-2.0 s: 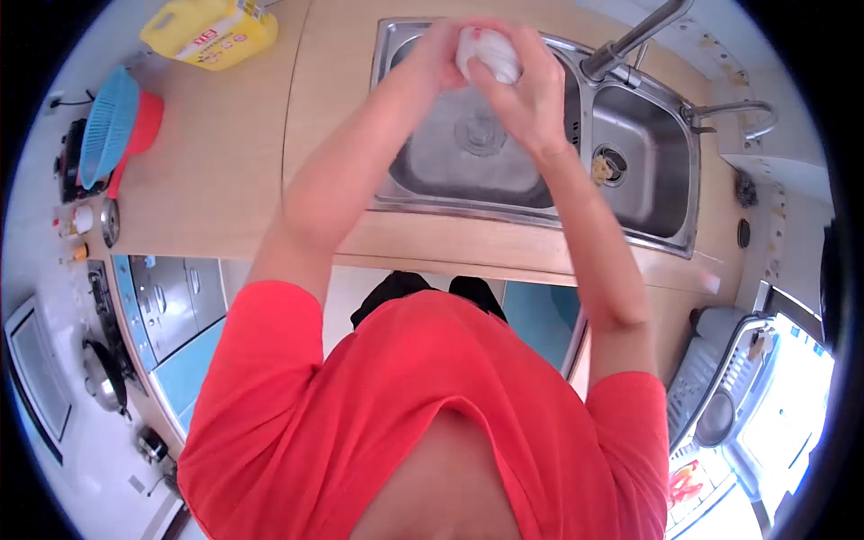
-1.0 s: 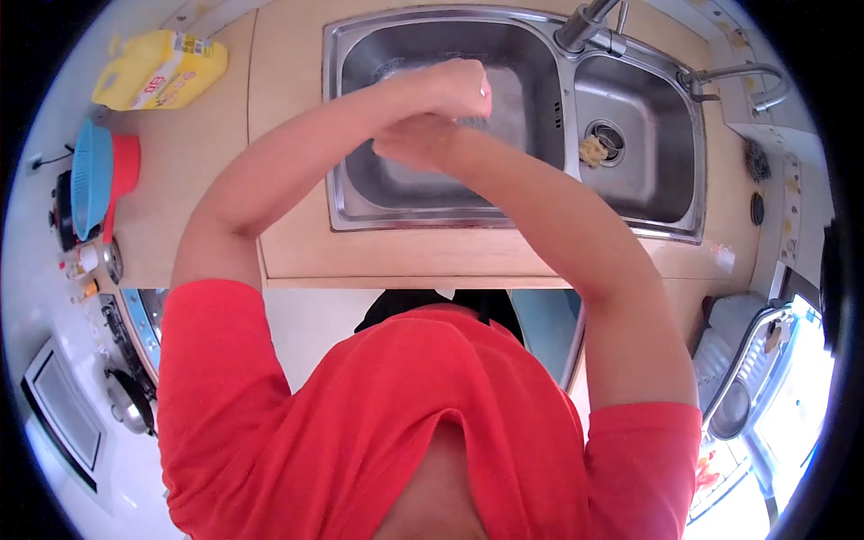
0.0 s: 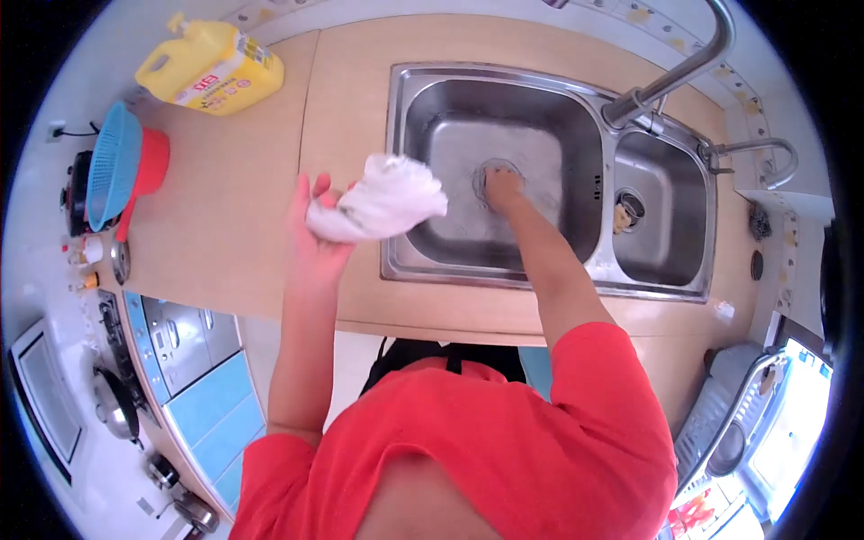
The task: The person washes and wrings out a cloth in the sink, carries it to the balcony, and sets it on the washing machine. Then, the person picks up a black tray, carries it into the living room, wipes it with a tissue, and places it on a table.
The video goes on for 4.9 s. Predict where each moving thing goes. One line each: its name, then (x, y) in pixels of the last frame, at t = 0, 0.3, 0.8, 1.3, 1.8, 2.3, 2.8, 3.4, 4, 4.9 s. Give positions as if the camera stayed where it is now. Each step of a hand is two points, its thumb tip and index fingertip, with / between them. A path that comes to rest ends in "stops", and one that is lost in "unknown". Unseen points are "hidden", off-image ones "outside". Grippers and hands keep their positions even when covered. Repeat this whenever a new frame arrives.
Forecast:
white cloth: (383, 201) (349, 229) (360, 239) (377, 246) (392, 239) (443, 426) outside outside outside outside
round metal sink stopper: (494, 182) (491, 183) (463, 217) (529, 196) (518, 243) hidden hidden hidden hidden hidden
left hand: (299, 180)/(320, 179) (270, 211)/(287, 210) (286, 210)/(302, 212) (304, 218)/(320, 216) (305, 207)/(323, 206) (424, 464)/(434, 449) outside/(474, 535) outside outside outside
right hand: (492, 190)/(495, 174) (490, 180)/(494, 171) (464, 211)/(468, 202) (526, 190)/(537, 178) (575, 167)/(562, 143) (513, 408)/(463, 381) outside outside outside outside

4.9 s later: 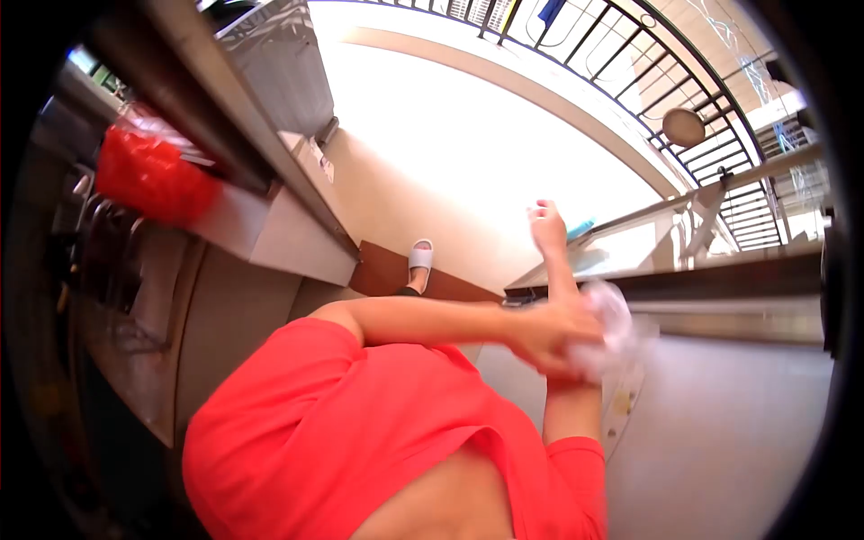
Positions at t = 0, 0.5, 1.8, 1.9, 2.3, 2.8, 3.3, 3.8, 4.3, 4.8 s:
white cloth: (607, 331) (513, 79) outside outside outside outside outside outside outside outside
left hand: (576, 353)/(596, 332) (512, 71)/(510, 72) outside outside outside outside outside outside outside outside
right hand: (532, 217)/(538, 207) (527, 104)/(521, 76) outside outside outside outside outside outside outside outside

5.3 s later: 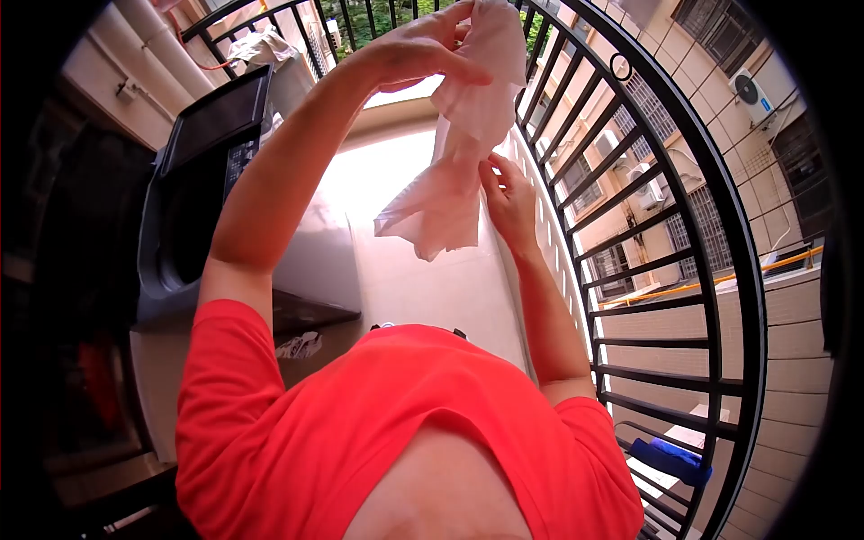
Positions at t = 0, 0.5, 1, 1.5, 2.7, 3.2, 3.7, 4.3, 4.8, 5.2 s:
white cloth: (462, 142) (447, 114) (478, 168) (511, 165) (488, 140) (492, 160) (501, 165) (495, 192) (477, 197) (492, 199)
left hand: (498, 50)/(493, 20) (470, 50)/(463, 5) (354, 116)/(381, 86) (383, 138)/(390, 133) (377, 70)/(383, 64) (324, 74)/(339, 66) (369, 101)/(378, 94) (354, 113)/(358, 115) (351, 169)/(350, 163) (350, 136)/(351, 135)
right hand: (486, 165)/(487, 153) (508, 156)/(503, 156) (614, 142)/(603, 144) (637, 186)/(644, 191) (623, 183)/(610, 174) (628, 140)/(624, 126) (645, 133)/(636, 128) (622, 158)/(627, 163) (613, 173)/(614, 172) (630, 150)/(623, 147)

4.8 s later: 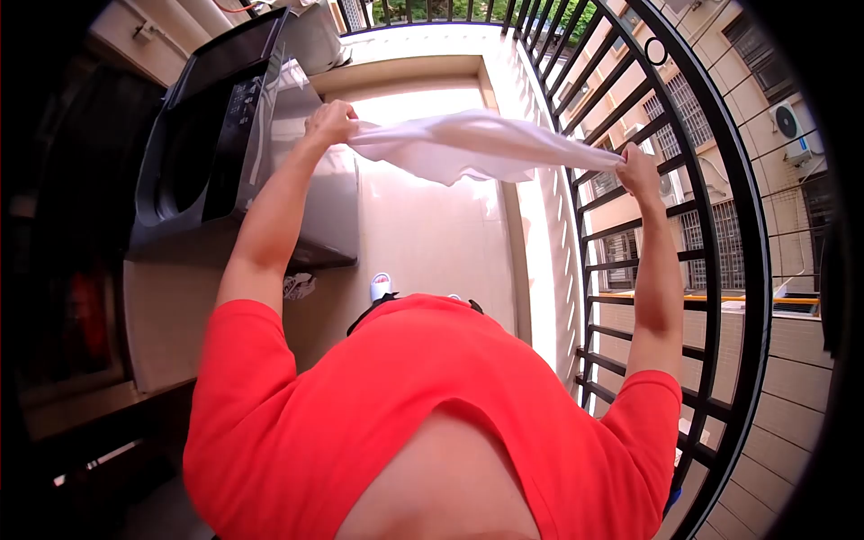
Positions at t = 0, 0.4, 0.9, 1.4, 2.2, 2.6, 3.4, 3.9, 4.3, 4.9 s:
white cloth: (475, 146) (490, 149) (471, 172) (466, 232) (389, 103) (399, 86) (373, 70) (370, 91) (363, 63) (372, 70)
black baking tray: (235, 50) (235, 50) (235, 50) (235, 50) (235, 50) (231, 61) (185, 209) (206, 226) (219, 233) (219, 233)
left hand: (347, 106)/(349, 100) (348, 71)/(350, 71) (364, 189)/(354, 181) (379, 198)/(383, 191) (195, 81)/(202, 97) (206, 78)/(208, 97) (146, 254)/(157, 256) (161, 275)/(173, 278) (144, 310)/(162, 308) (128, 264)/(124, 268)
right hand: (629, 147)/(631, 147) (651, 128)/(645, 123) (617, 171)/(614, 169) (525, 157)/(519, 158) (397, 72)/(394, 73) (390, 40)/(390, 45) (368, 28)/(367, 34) (358, 33)/(357, 38) (359, 7)/(357, 10) (350, 7)/(349, 11)

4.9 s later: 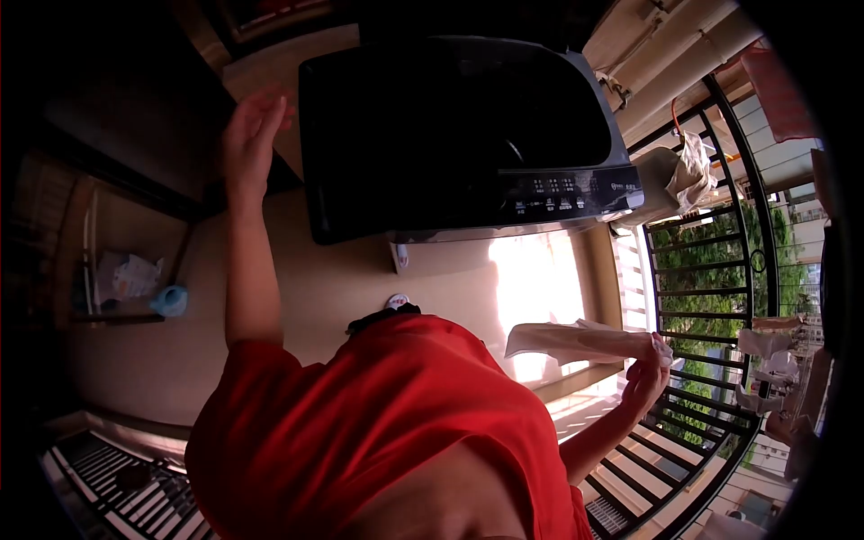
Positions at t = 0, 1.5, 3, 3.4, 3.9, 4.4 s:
white cloth: (581, 343) (609, 332) hidden (570, 146) (586, 152) (586, 152)
left hand: (287, 103)/(289, 87) (619, 232)/(626, 226) unknown
right hand: (655, 343)/(653, 334) (682, 479)/(686, 483) unknown

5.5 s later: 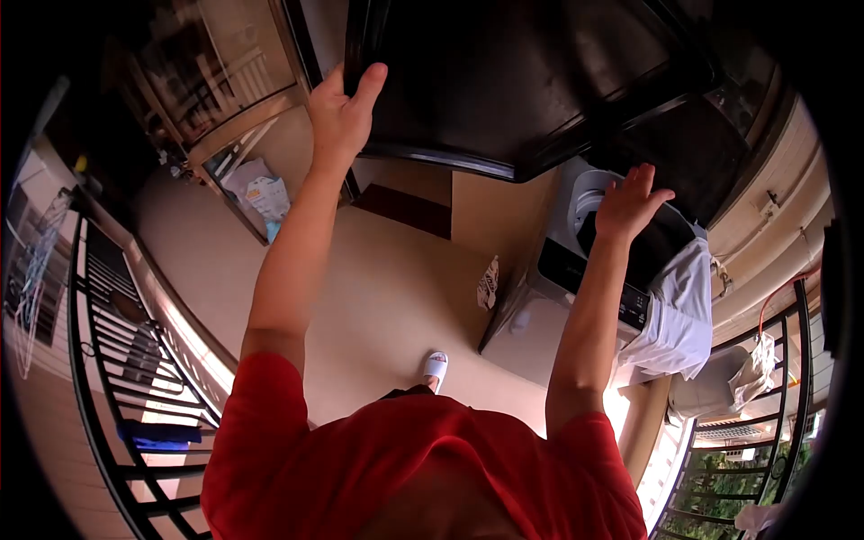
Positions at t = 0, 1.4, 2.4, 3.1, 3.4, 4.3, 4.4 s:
black baking tray: (520, 74) (250, 121) (329, 110) (403, 100) (435, 80) (495, 54) (505, 53)
left hand: (391, 67)/(384, 67) (167, 188)/(180, 186) (287, 110)/(291, 114) (373, 73)/(373, 74) (413, 54)/(413, 56) (479, 29)/(480, 35) (486, 28)/(488, 34)
right hand: (659, 175)/(629, 141) (245, 95)/(268, 56) (357, 34)/(344, 47) (420, 27)/(419, 30) outside (526, 32)/(528, 35) (530, 38)/(531, 42)

